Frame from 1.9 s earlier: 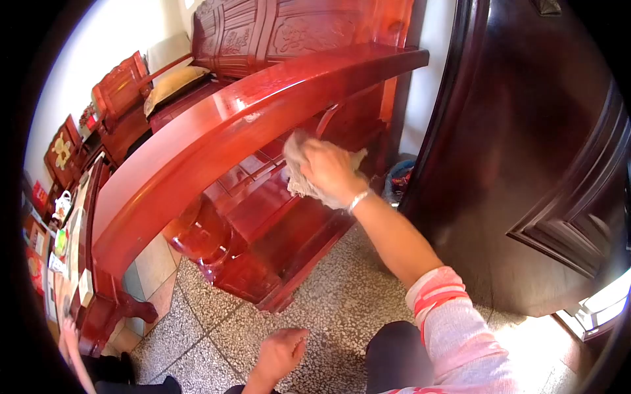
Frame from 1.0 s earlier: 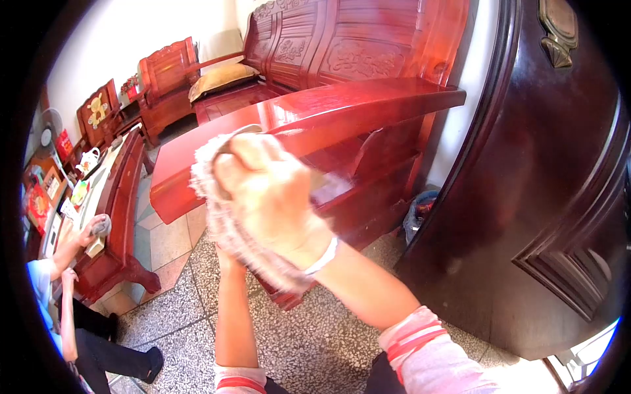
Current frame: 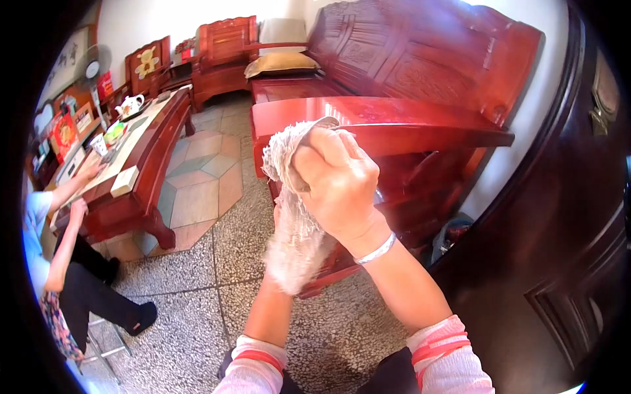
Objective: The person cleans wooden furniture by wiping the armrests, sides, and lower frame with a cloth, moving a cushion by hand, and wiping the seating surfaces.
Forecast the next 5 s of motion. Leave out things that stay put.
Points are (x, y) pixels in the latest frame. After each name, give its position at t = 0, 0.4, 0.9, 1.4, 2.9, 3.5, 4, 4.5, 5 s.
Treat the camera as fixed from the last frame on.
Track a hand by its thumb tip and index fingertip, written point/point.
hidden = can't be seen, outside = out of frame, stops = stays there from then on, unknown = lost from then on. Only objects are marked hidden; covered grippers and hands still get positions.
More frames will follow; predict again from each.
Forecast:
grey cleaning cloth: (294, 207) (414, 180) (270, 210) (339, 156) (299, 196) (302, 201) (239, 230) (343, 175) (345, 190)
right hand: (304, 165)/(309, 163) (417, 157)/(426, 142) (272, 172)/(267, 167) (341, 157)/(349, 142) (298, 167)/(310, 163) (323, 165)/(332, 159) (246, 219)/(250, 208) (345, 137)/(352, 120) (361, 151)/(371, 148)

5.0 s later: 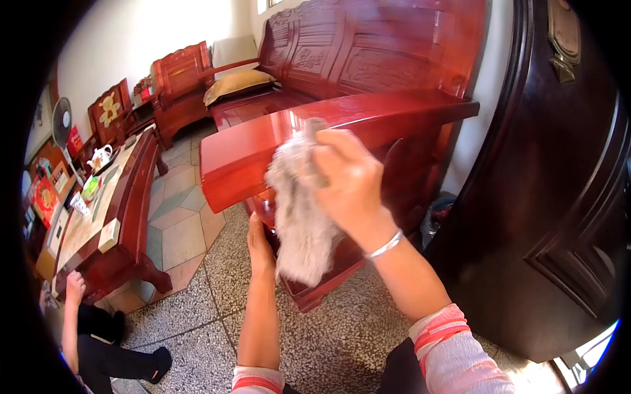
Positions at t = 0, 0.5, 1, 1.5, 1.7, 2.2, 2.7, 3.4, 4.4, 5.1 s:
grey cleaning cloth: (301, 207) (390, 166) (401, 168) (437, 138) (441, 148) (455, 164) (439, 159) (419, 210) (412, 215) (362, 258)
left hand: (252, 215)/(268, 203) (253, 217)/(262, 204) (253, 218)/(262, 205) (255, 219)/(266, 208) (253, 225)/(266, 219) (257, 244)/(254, 239) (237, 236)/(245, 233) (243, 230)/(242, 227) (246, 227)/(242, 222) (252, 217)/(260, 209)
right hand: (308, 163)/(317, 158) (405, 140)/(416, 132) (423, 131)/(422, 127) (451, 100)/(460, 100) (468, 96)/(466, 103) (474, 116)/(470, 118) (461, 124)/(463, 126) (431, 197)/(432, 199) (420, 209)/(424, 205) (361, 253)/(365, 252)

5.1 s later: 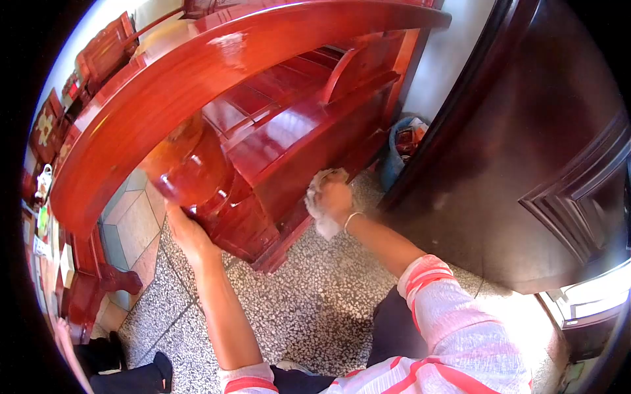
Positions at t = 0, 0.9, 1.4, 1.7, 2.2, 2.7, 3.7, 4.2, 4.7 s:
grey cleaning cloth: (321, 202) (379, 245) (274, 254) (303, 263) (278, 260) (241, 295) (238, 246) (245, 251) (224, 260)
left hand: (168, 197)/(179, 180) (201, 232)/(207, 228) (215, 235)/(220, 229) (212, 252)/(217, 248) (254, 280)/(256, 281) (253, 282)/(258, 281) (229, 244)/(236, 242) (220, 248)/(233, 236) (212, 244)/(210, 231)
right hand: (319, 197)/(324, 194) (357, 227)/(355, 222) (282, 240)/(284, 219) (299, 224)/(301, 221) (273, 252)/(284, 244) (251, 309)/(246, 295) (267, 295)/(252, 279) (304, 278)/(283, 268) (301, 290)/(281, 280)

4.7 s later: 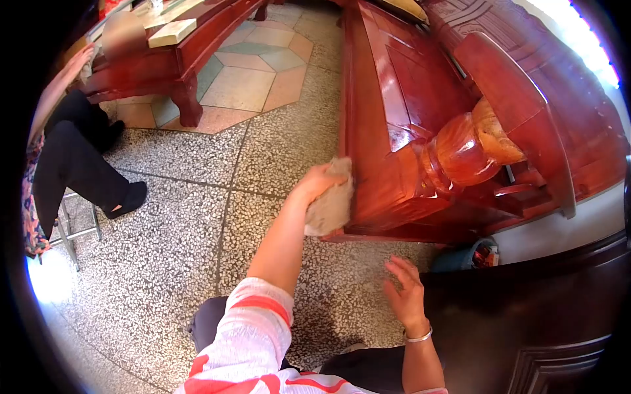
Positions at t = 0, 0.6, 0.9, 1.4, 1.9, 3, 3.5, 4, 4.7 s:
grey cleaning cloth: (332, 202) (342, 193) (340, 194) (340, 194) (338, 194) (360, 190) (388, 177) (401, 161) (420, 222)
left hand: (343, 183)/(344, 172) (355, 182)/(343, 162) (355, 180)/(338, 163) (361, 181)/(342, 164) (353, 178)/(335, 165) (369, 172)/(366, 167) (396, 194)/(392, 180) (410, 174)/(397, 171) (401, 193)/(391, 165)
right hand: (387, 284)/(389, 266) (386, 305)/(387, 286) (386, 322)/(384, 305) (395, 326)/(390, 310) (388, 320)/(384, 306) (384, 320)/(380, 304) (378, 315)/(374, 299) (387, 311)/(383, 294) (433, 298)/(439, 288)

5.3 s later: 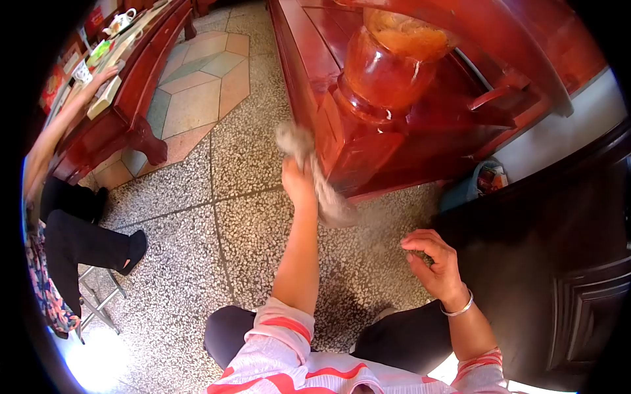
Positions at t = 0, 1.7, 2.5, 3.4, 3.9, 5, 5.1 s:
grey cleaning cloth: (314, 172) (375, 214) (392, 226) (417, 204) (415, 237) stops
small blue trash bin: (478, 183) (478, 183) (478, 183) (478, 183) (485, 182) (496, 187) (496, 187)
left hand: (306, 159)/(300, 157) (365, 246)/(366, 231) (361, 258)/(364, 247) (403, 215)/(403, 202) (413, 231)/(414, 222) (404, 227)/(408, 216) (408, 226)/(410, 214)
right hand: (411, 258)/(407, 247) (378, 175)/(386, 160) (432, 190)/(428, 188) (445, 186)/(448, 180) (441, 183)/(447, 171) (413, 205)/(404, 203) (400, 224)/(385, 228)

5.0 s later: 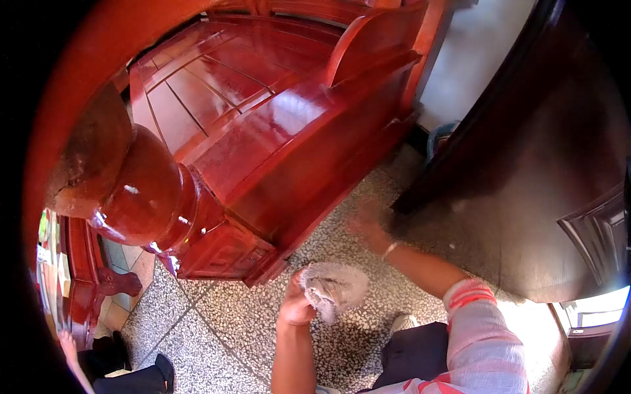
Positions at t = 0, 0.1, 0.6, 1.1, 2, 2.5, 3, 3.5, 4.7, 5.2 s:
grey cleaning cloth: (333, 288) (335, 288) (364, 220) (357, 167) (377, 160) (367, 173) (361, 184) (355, 200) (363, 219) (417, 136)
left hand: (317, 292)/(326, 265) (319, 291)/(326, 264) (344, 267)/(342, 241) (329, 211)/(333, 183) (349, 197)/(363, 172) (339, 206)/(352, 184) (329, 216)/(340, 192) (325, 223)/(333, 200) (360, 252)/(344, 211) (320, 244)/(314, 226)
right hand: (352, 222)/(346, 220) (346, 252)/(337, 260) (401, 163)/(399, 153) (389, 127)/(395, 115) (414, 117)/(420, 109) (376, 135)/(378, 127) (397, 122)/(396, 119) (365, 156)/(364, 153) (369, 230)/(364, 210) (416, 136)/(419, 139)

